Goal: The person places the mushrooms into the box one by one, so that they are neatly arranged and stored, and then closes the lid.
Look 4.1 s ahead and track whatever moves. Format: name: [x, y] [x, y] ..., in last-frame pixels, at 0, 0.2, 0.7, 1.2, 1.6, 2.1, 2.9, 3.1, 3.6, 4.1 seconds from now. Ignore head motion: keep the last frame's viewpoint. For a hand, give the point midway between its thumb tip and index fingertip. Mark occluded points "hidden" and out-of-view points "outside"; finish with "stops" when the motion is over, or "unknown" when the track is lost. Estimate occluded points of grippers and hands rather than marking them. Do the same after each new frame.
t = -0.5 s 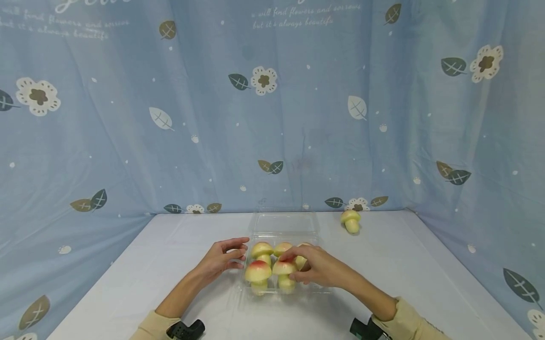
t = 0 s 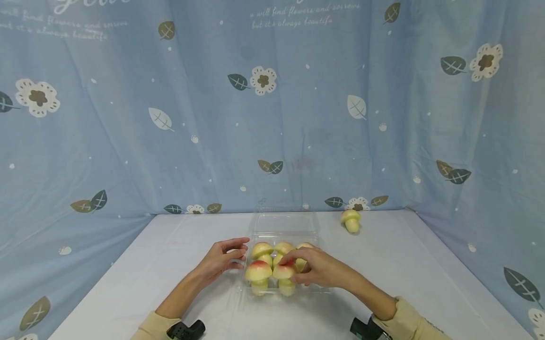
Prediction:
right hand: [284, 276] [285, 275] [289, 264] [298, 239] [310, 226] [322, 220] [344, 218] stops

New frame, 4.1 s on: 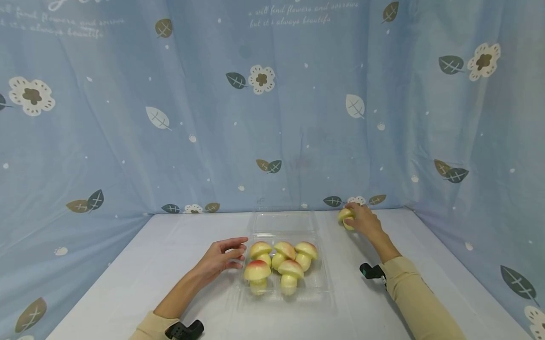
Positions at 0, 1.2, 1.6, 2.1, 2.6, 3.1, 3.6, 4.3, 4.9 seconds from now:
toy mushroom with red-tinged cap: [347, 218] [348, 219] [346, 222] [344, 225] [339, 228] [333, 230] [328, 233] [321, 243] [315, 257]
right hand: [346, 214] [346, 218] [344, 220] [343, 223] [335, 227] [329, 229] [323, 232] [315, 240] [309, 254]

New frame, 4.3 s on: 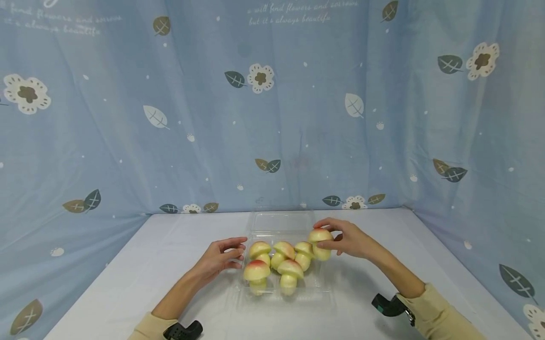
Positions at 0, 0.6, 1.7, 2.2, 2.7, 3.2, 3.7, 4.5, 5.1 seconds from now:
toy mushroom with red-tinged cap: [321, 243] [316, 258] [310, 270] stops
right hand: [315, 240] [308, 254] [308, 267] [305, 269] [305, 268] [309, 253] [313, 237] [316, 219] [314, 218]

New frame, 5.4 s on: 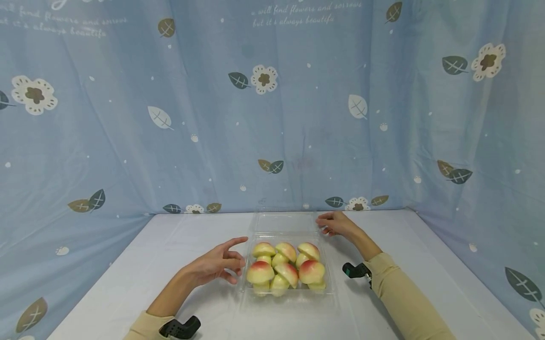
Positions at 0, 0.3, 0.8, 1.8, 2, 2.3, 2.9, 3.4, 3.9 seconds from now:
clear plastic box with hinged lid: [287, 263] [287, 264] [287, 263] [286, 250] [285, 248] [285, 247] stops
left hand: [242, 252] [242, 252] [242, 251] [244, 246] [245, 248] [246, 250] [245, 245] [243, 243] [238, 234]
right hand: [317, 220] [317, 219] [318, 213] [320, 199] [319, 198] [321, 199] [324, 209] [325, 218] [326, 229]

